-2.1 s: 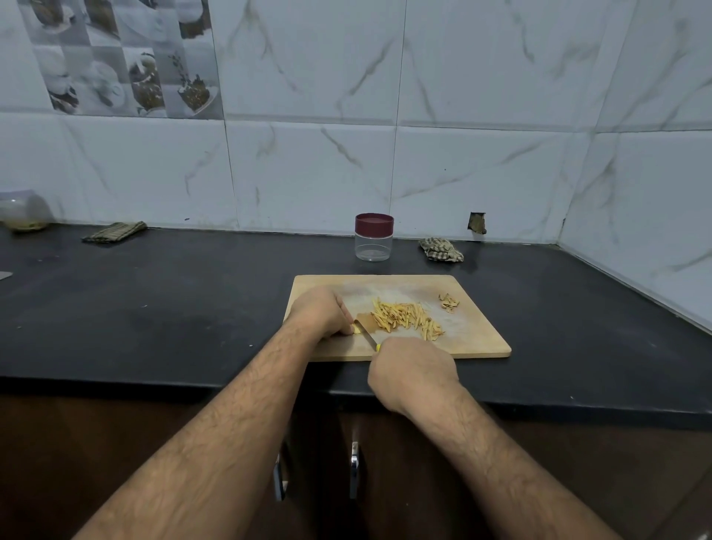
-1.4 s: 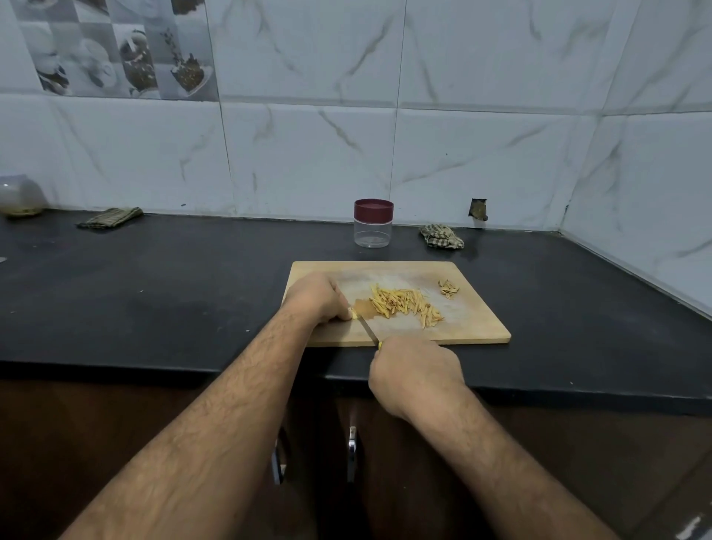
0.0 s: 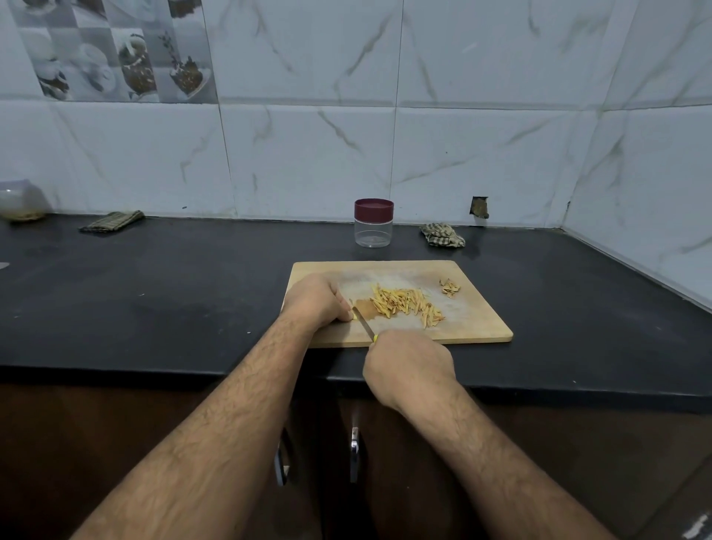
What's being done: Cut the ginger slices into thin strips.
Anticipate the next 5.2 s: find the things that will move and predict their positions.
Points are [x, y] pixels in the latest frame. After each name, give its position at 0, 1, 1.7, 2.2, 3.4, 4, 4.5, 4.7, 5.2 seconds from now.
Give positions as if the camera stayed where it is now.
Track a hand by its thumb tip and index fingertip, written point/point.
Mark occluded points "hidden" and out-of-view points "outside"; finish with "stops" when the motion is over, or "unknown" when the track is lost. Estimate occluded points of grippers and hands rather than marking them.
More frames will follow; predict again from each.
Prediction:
small knife with yellow handle: [373, 335] [371, 333] [375, 340] [371, 334] [381, 337] [379, 327] [387, 322] [374, 321] [385, 324]
ginger slices: [350, 314] [350, 315] [352, 313] [349, 314] [345, 312] [326, 294] stops
left hand: [349, 316]/[346, 313] [345, 313]/[348, 312] [346, 311]/[350, 311] [344, 312]/[345, 311] [339, 310]/[342, 313] [318, 294]/[326, 296] [319, 292]/[325, 295] [318, 293]/[324, 294] [305, 278]/[311, 276]
right hand: [380, 352]/[379, 355] [384, 357]/[379, 354] [386, 362]/[384, 366] [380, 350]/[381, 353] [388, 347]/[388, 358] [386, 334]/[387, 339] [393, 329]/[398, 349] [379, 325]/[387, 345] [398, 331]/[392, 346]

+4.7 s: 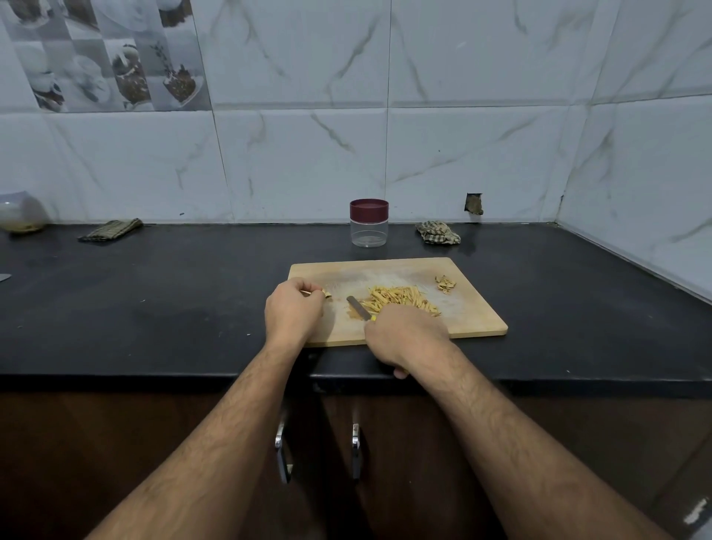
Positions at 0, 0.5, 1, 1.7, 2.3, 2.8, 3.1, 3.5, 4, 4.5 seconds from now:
ginger slices: [323, 294] [322, 294] [322, 294] [338, 301] [352, 308] [350, 309] [351, 309] [356, 310] [353, 310] [350, 311]
left hand: [315, 293]/[322, 295] [302, 279]/[308, 277] [310, 281]/[315, 277] [321, 288]/[334, 295] [346, 299]/[348, 303] [341, 306]/[350, 304] [343, 305]/[349, 307] [350, 305]/[351, 307] [345, 308]/[347, 306] [345, 312]/[345, 308]
right hand: [376, 323]/[384, 342] [394, 328]/[389, 343] [380, 312]/[382, 331] [374, 320]/[379, 334] [388, 331]/[387, 343] [381, 331]/[384, 346] stops

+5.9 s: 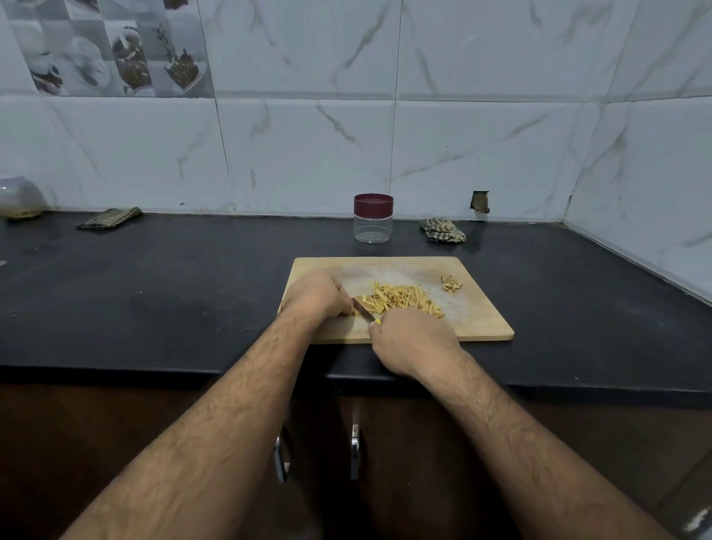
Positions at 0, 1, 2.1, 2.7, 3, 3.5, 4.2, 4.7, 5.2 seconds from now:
small knife with yellow handle: [374, 321] [375, 325] [376, 327] [372, 327] [379, 339] [377, 327] [372, 327] [379, 341] [379, 329]
left hand: [347, 307]/[349, 310] [349, 307]/[344, 305] [351, 311]/[332, 305] stops
right hand: [374, 319]/[383, 337] [380, 332]/[384, 338] [381, 335]/[385, 341] [377, 333]/[379, 340] [386, 349]/[389, 358] [384, 335]/[386, 339] [378, 336]/[381, 340] [386, 350]/[391, 359] [385, 337]/[388, 344]

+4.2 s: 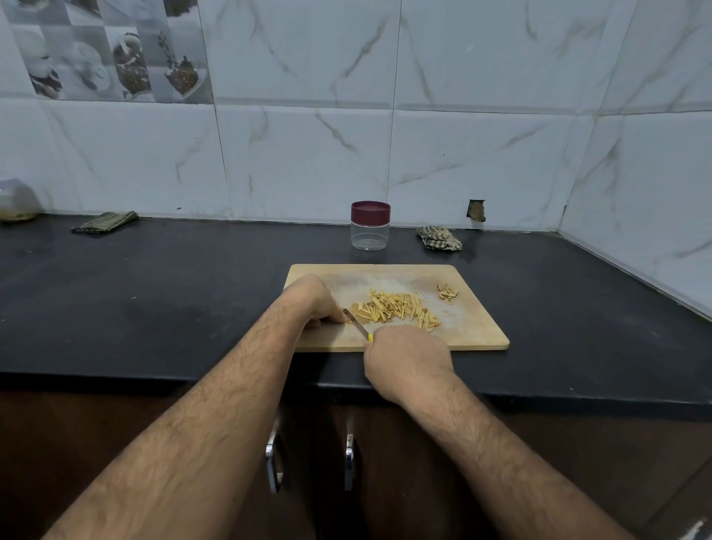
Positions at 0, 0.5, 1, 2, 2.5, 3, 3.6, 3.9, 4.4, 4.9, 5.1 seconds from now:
small knife with yellow handle: [368, 335] [375, 350] [375, 338] [362, 338] [382, 330] [387, 325] [377, 325] [378, 326] [394, 325] [385, 334] [386, 335]
ginger slices: [346, 320] [347, 319] [347, 317] [319, 295] [318, 295] [317, 294] [320, 296] [328, 298] [370, 315] [356, 310] [355, 310]
left hand: [345, 319]/[329, 316] [346, 320]/[331, 316] [343, 319]/[332, 315] [309, 295]/[319, 302] [305, 295]/[316, 297] [297, 283]/[303, 277] [314, 287]/[317, 287] [326, 290]/[326, 294] [358, 313]/[364, 315] [343, 314]/[355, 312] [342, 313]/[352, 310]
right hand: [374, 345]/[377, 348] [382, 359]/[387, 368] [381, 345]/[383, 353] [367, 343]/[371, 359] [391, 338]/[391, 347] [398, 330]/[399, 350] [381, 328]/[387, 349] [380, 327]/[387, 347] [398, 330]/[403, 350] [387, 335]/[400, 356] [388, 341]/[398, 357]

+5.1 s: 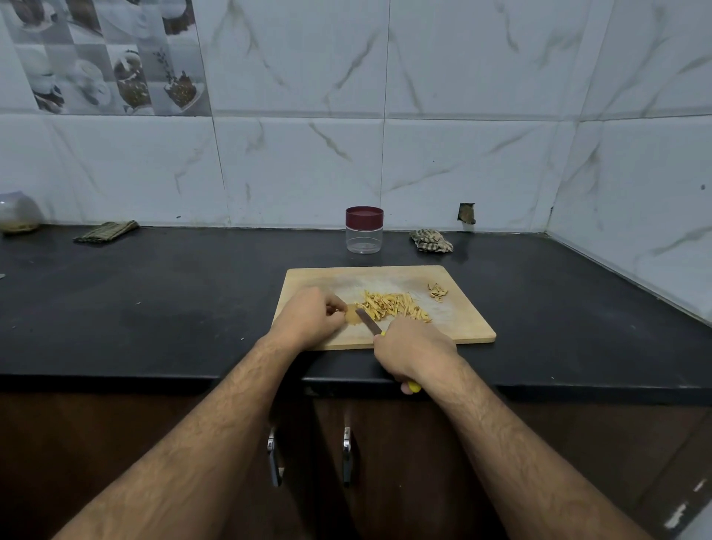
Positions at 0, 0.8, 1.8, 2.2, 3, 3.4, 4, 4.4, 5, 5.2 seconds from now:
small knife with yellow handle: [379, 332] [376, 333] [362, 324] [370, 339] [364, 331] [368, 328] [365, 337] [364, 328] [367, 338] [368, 336]
right hand: [381, 337]/[390, 352] [380, 339]/[388, 356] [370, 339]/[369, 347] [381, 356]/[379, 356] [373, 347]/[371, 349] [375, 340]/[375, 342] [378, 356]/[374, 352] [375, 346]/[372, 345] [374, 350]/[375, 353] [378, 350]/[375, 350]

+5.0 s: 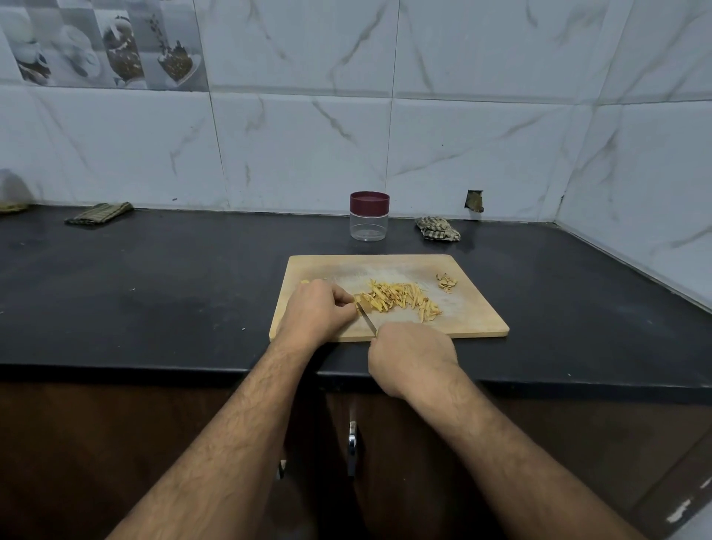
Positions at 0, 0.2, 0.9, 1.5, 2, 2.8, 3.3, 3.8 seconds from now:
small knife with yellow handle: [375, 331] [377, 328] [365, 316] [371, 324] stops
left hand: [349, 305]/[356, 302] [350, 304]/[353, 301] [348, 304]/[354, 304] [348, 303]/[353, 301] [349, 304]/[352, 305] [347, 302]/[345, 308] stops
right hand: [382, 343]/[383, 346] [387, 344]/[384, 343] [375, 337]/[372, 331] [376, 335]/[379, 333] [377, 337]/[372, 331] [378, 333]/[379, 332] stops

